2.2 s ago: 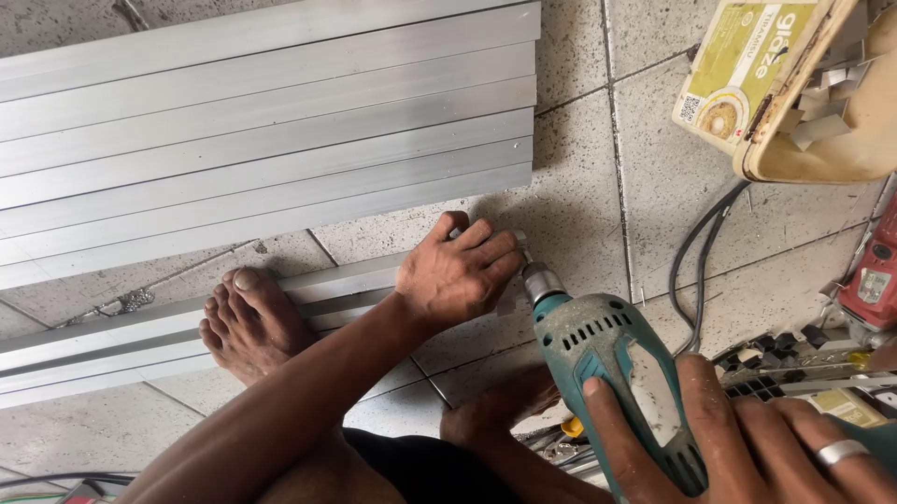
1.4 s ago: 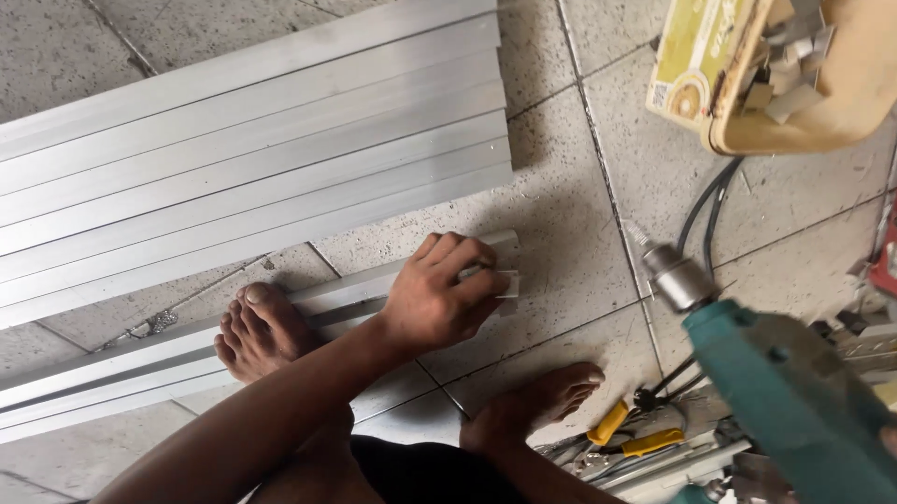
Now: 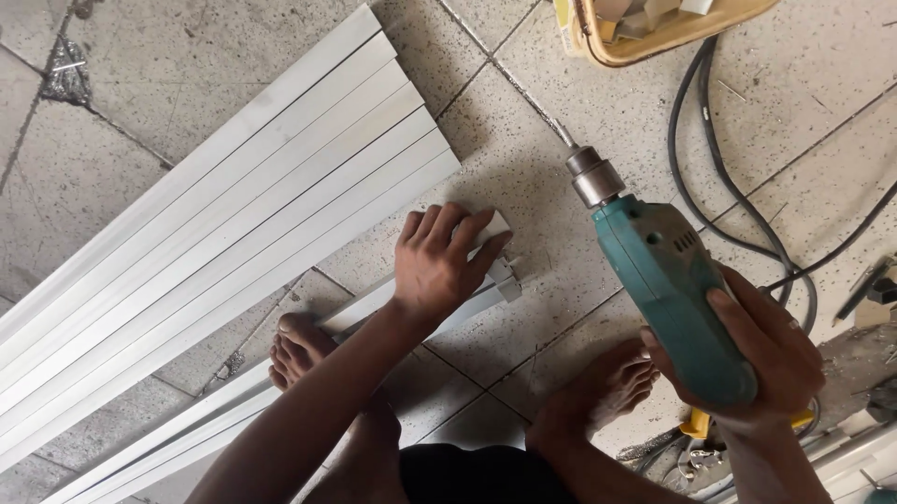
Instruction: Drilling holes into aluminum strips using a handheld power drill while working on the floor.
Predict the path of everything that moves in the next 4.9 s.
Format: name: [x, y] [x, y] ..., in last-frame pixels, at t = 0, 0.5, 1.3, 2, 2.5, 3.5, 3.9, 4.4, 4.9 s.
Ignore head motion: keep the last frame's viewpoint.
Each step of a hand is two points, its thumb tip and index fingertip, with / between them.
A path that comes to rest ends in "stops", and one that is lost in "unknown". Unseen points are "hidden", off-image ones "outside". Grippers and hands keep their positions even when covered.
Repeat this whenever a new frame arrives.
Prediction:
teal power drill: [666, 287] [657, 286] [646, 252] stops
aluminum strip: [266, 371] [266, 371] [266, 371] [266, 371] [437, 276] [266, 359] [262, 363] [347, 324] [347, 324]
left hand: [508, 232]/[489, 219] [501, 241]/[480, 230] [502, 254]/[478, 232] [458, 252]/[446, 227] [395, 283]/[387, 257] [413, 346]/[391, 278] [410, 346]/[394, 288] [332, 343]/[311, 272] [94, 427]/[27, 365]
right hand: [646, 340]/[716, 297] [648, 341]/[716, 307] [670, 316]/[643, 296] [683, 342]/[666, 285] outside [532, 262]/[568, 245] [568, 52]/[611, 26] unknown

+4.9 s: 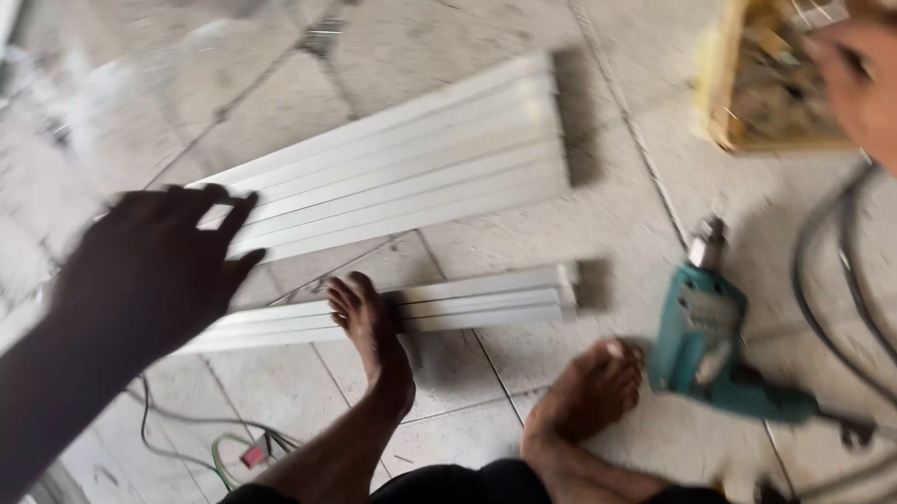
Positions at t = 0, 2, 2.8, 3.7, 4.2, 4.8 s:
aluminum strip: [371, 224] [304, 253] [312, 261] [348, 197] [369, 222] [400, 222]
small aluminum angle bracket: hidden hidden [610, 188] [549, 191] [551, 201] [555, 200]
left hand: [253, 258]/[241, 200] [417, 250]/[425, 229] [424, 258]/[436, 232] [538, 202]/[545, 195] [553, 209]/[546, 202] [557, 211]/[547, 204]
right hand: [745, 107]/[759, 70] [592, 197]/[598, 172] [594, 198]/[606, 199] [568, 210]/[565, 203] [694, 291]/[723, 280] [633, 313]/[720, 287]

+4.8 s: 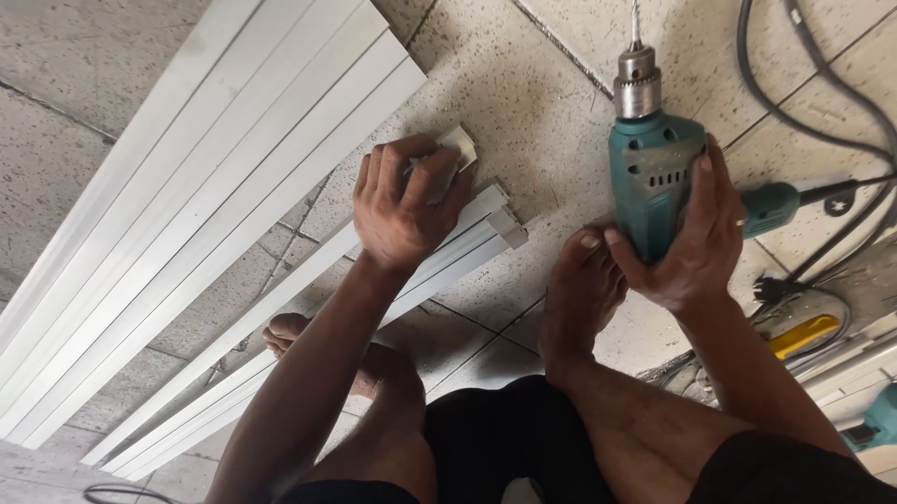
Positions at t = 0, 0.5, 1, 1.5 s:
teal power drill: [659, 182] [708, 164] [690, 171] [668, 189]
aluminum strip: [280, 298] [243, 316] [256, 296] [285, 272]
left hand: [468, 157]/[451, 158] [447, 161]/[429, 152] [452, 153]/[433, 144] [465, 147]/[447, 142]
right hand: [609, 229]/[704, 165] [601, 233]/[678, 187] [601, 227]/[677, 177] [592, 232]/[692, 162]

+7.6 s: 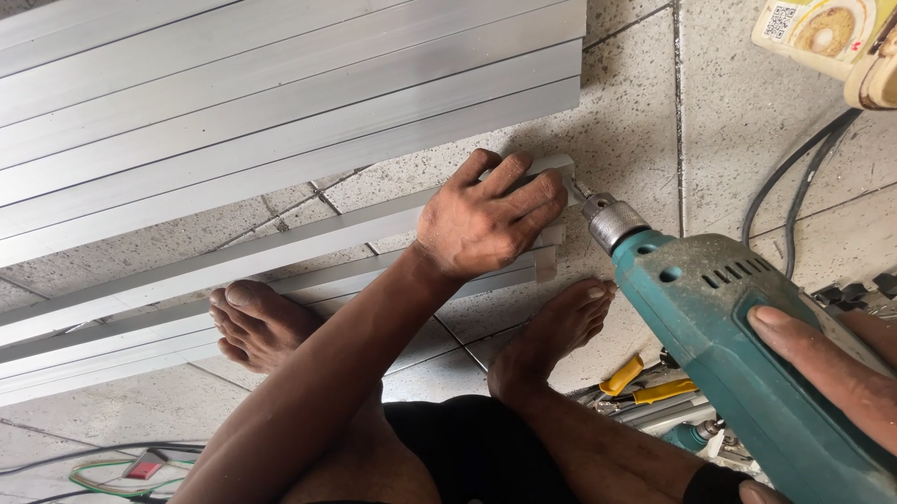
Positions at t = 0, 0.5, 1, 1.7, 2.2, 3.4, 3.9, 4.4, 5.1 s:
teal power drill: hidden hidden [730, 336] [708, 339] [709, 334] [695, 331] [718, 315] [748, 274] [774, 239]
aluminum strip: [259, 255] [259, 253] [262, 253] [276, 247] [275, 248] [271, 252] [270, 251] [287, 254] [303, 276]
small aluminum angle bracket: [558, 171] [560, 167] [552, 169] [547, 169] [546, 172] [541, 173] [543, 171] [573, 186] [628, 204]
left hand: [555, 194]/[552, 200] [559, 193]/[553, 197] [531, 189]/[556, 194] [513, 202]/[550, 198] [515, 202]/[547, 203] [515, 194]/[542, 200] [521, 196]/[552, 197] [563, 201]/[557, 208] [627, 208]/[618, 212]

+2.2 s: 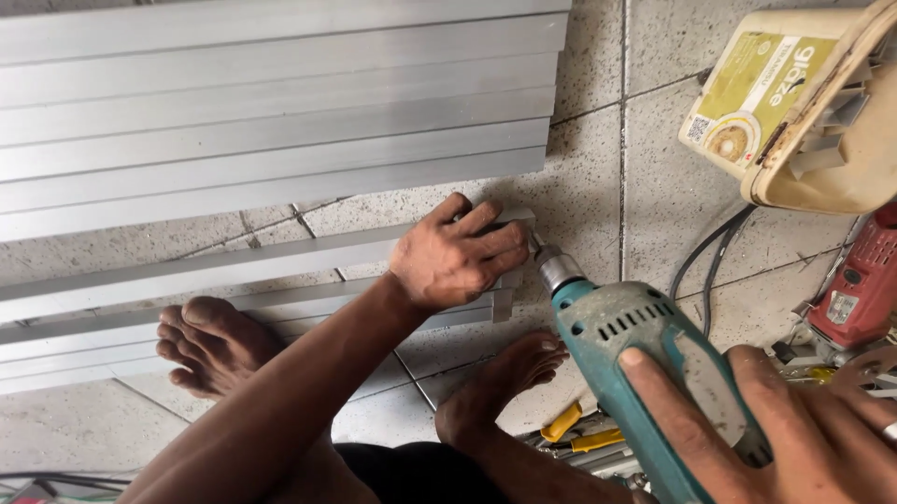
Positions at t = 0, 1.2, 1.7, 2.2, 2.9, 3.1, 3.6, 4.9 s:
teal power drill: [652, 371] [642, 367] [660, 354] [682, 324] [702, 299] [680, 283] [663, 275] [666, 278]
aluminum strip: [252, 262] [249, 265] [248, 264] [269, 269] [281, 292] stops
small aluminum angle bracket: [520, 221] [517, 221] [519, 220] [544, 236] [589, 256] [586, 267] [533, 254] [561, 225]
left hand: [490, 244]/[518, 248] [492, 237]/[515, 245] [497, 239]/[524, 243] [535, 247]/[528, 253] [588, 259]/[581, 262] [584, 273]/[581, 274] [539, 265]/[528, 234] [567, 233]/[563, 211]
right hand: [672, 412]/[635, 352] [630, 456]/[632, 338] [652, 461]/[643, 320] unknown

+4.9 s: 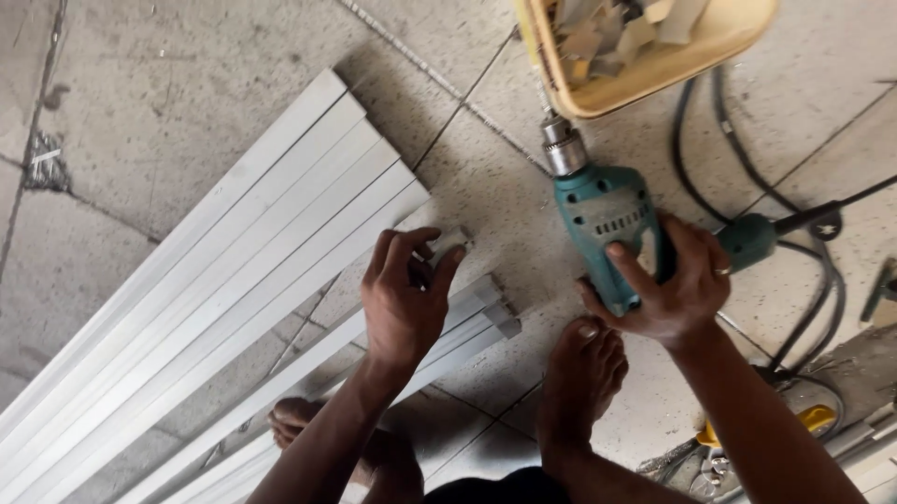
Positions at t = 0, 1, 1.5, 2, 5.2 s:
teal power drill: [614, 231] [669, 233] [675, 238] [645, 234] hidden
aluminum strip: [238, 350] [238, 350] [238, 350] [238, 350] [154, 403]
small aluminum angle bracket: [446, 245] [447, 289] [444, 296] hidden hidden
left hand: [459, 247]/[438, 233] [461, 299]/[464, 265] [460, 319]/[441, 276] [597, 398]/[596, 350] [332, 325]/[337, 297]
right hand: [582, 282]/[616, 244] [637, 290]/[679, 257] [641, 302]/[683, 269] [618, 303]/[650, 251] unknown

